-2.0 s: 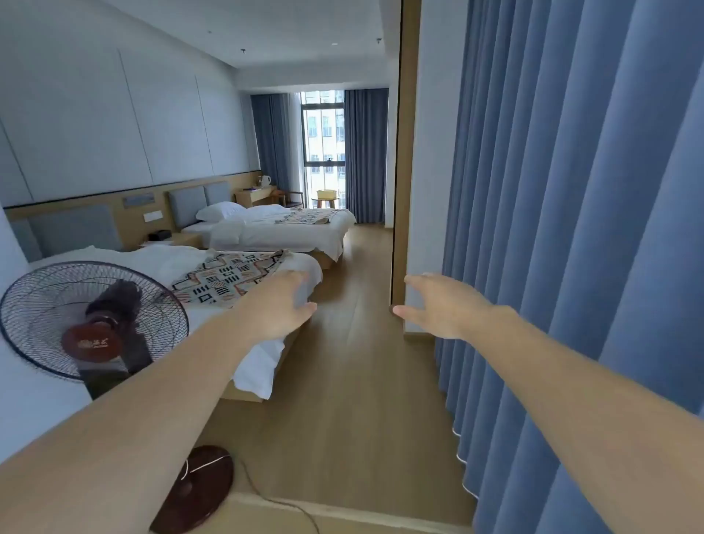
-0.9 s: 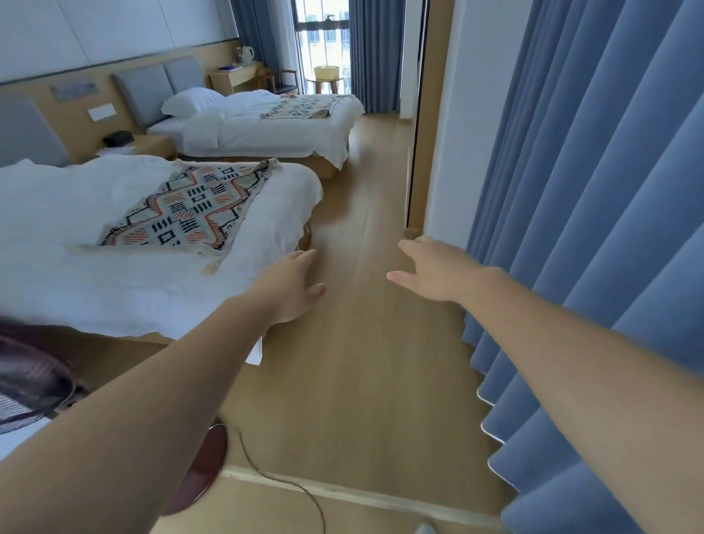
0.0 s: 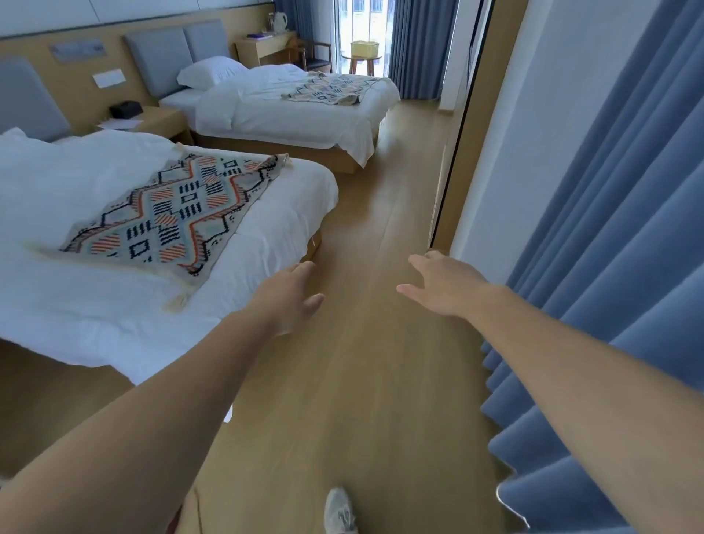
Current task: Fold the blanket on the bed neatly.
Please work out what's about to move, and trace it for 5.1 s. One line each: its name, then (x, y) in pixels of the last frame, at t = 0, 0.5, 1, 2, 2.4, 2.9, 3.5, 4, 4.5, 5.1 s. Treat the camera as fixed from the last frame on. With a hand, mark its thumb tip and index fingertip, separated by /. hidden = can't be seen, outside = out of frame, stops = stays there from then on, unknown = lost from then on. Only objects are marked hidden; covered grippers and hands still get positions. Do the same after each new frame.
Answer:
patterned knit blanket with tassels: (176, 211) (176, 211) (176, 211) (176, 211) (176, 211) (176, 211) (176, 211) (176, 211) (194, 209) (199, 191)
left hand: (323, 292)/(311, 258) (310, 211)/(300, 190) (336, 168)/(324, 155) (285, 131)/(274, 126) (269, 131)/(258, 128) (252, 130)/(243, 133) (223, 166)/(210, 168) (207, 179)/(193, 181) (207, 188)/(193, 188) (204, 177)/(189, 178)
right hand: (398, 283)/(412, 262) (364, 199)/(375, 191) (379, 153)/(384, 150) (308, 117)/(308, 114) (289, 118)/(288, 117) (269, 122)/(267, 124) (237, 164)/(230, 162) (203, 168)/(196, 164) (186, 161)/(179, 159) (204, 147)/(205, 149)

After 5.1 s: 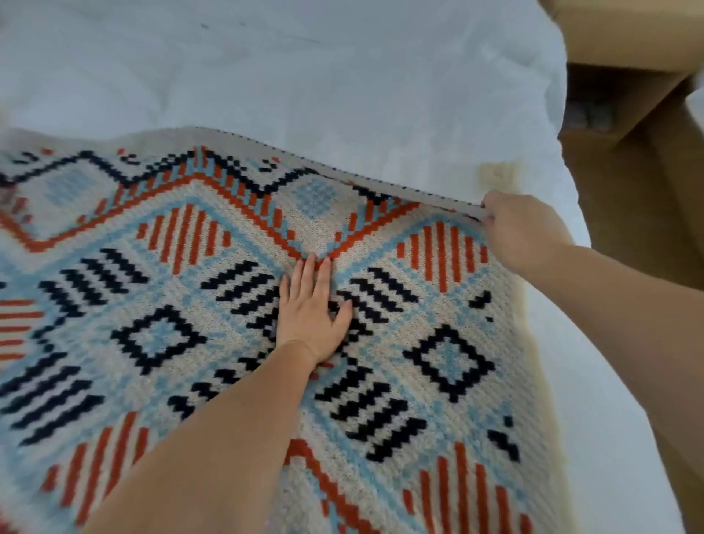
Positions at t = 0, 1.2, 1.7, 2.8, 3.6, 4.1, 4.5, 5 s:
patterned knit blanket with tassels: (220, 341) (66, 494) (208, 479) (176, 495) outside outside outside outside
left hand: (347, 296)/(321, 253) outside outside outside unknown
right hand: (496, 219)/(491, 226) outside outside outside unknown

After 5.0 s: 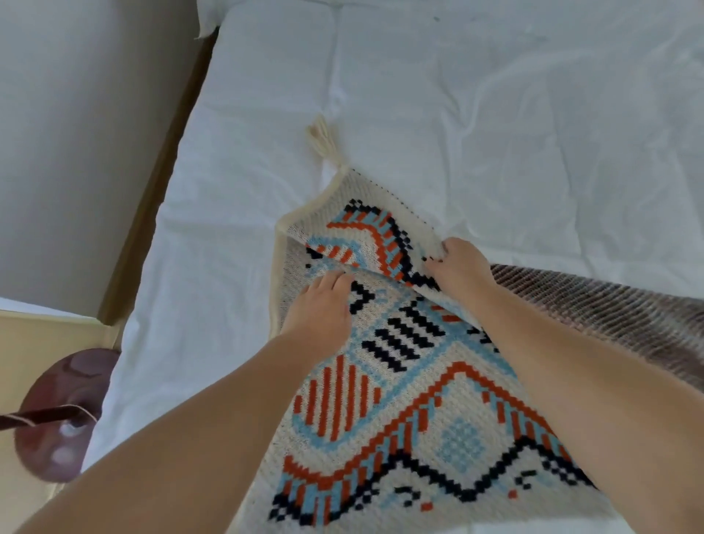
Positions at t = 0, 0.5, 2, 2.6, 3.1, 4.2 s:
patterned knit blanket with tassels: (412, 358) (469, 359) (548, 436) (576, 412) (591, 425) (626, 415)
left hand: (343, 295)/(353, 264) (366, 264)/(367, 269) outside/(339, 489) (526, 507)/(540, 446) (646, 520)/(630, 457) outside/(661, 392)
right hand: (429, 263)/(437, 267) (422, 326)/(424, 328) (546, 532)/(528, 491) (703, 486)/(674, 463) outside/(703, 474) (700, 352)/(691, 311)

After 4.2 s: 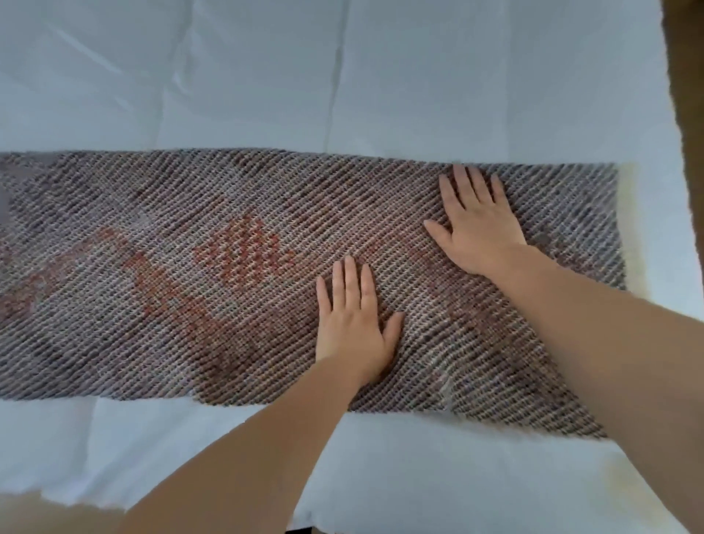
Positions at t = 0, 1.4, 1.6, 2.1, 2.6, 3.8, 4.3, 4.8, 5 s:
patterned knit blanket with tassels: (297, 281) (422, 304) (363, 404) hidden hidden outside outside outside outside
left hand: (400, 306)/(363, 262) (686, 465)/(653, 400) outside/(697, 505) unknown
right hand: (430, 218)/(449, 174) outside outside unknown

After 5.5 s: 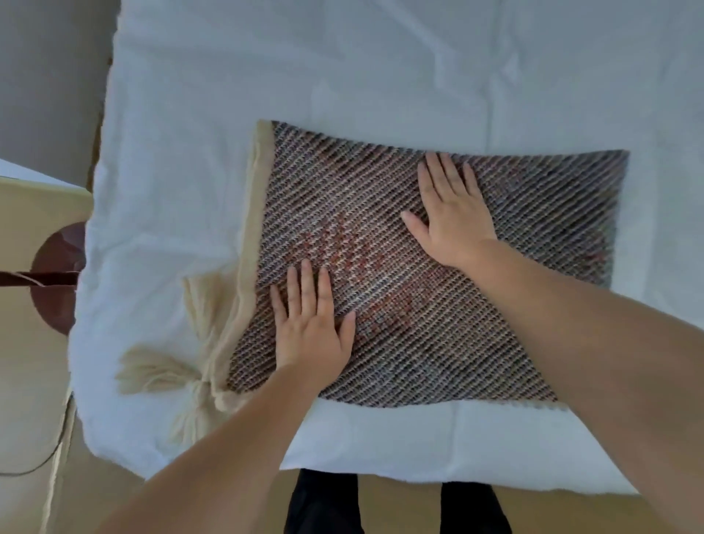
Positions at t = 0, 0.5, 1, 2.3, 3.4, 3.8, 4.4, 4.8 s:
patterned knit blanket with tassels: (424, 275) (424, 275) (424, 275) (386, 294) (331, 281) (319, 278) stops
left hand: (351, 306)/(315, 265) (484, 297)/(455, 251) (517, 354)/(500, 305) (515, 386)/(452, 319) (231, 308)/(212, 271) (256, 140)/(253, 124) (293, 150)/(256, 110) (277, 233)/(241, 195)
right hand: (405, 208)/(427, 162) (550, 216)/(584, 179) (549, 370)/(577, 332) (468, 220)/(474, 208) (233, 186)/(262, 160) (313, 174)/(341, 127) (355, 181)/(396, 144) (349, 313)/(399, 282)

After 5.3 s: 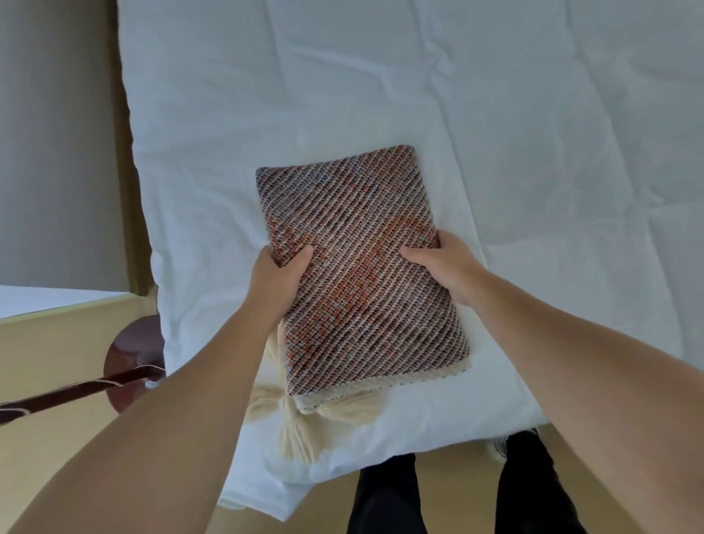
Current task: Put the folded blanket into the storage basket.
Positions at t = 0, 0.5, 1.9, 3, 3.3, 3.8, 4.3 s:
patterned knit blanket with tassels: (361, 277) outside hidden hidden hidden hidden hidden
left hand: (313, 244)/(298, 242) outside/(659, 17) unknown
right hand: (399, 249)/(411, 240) outside unknown

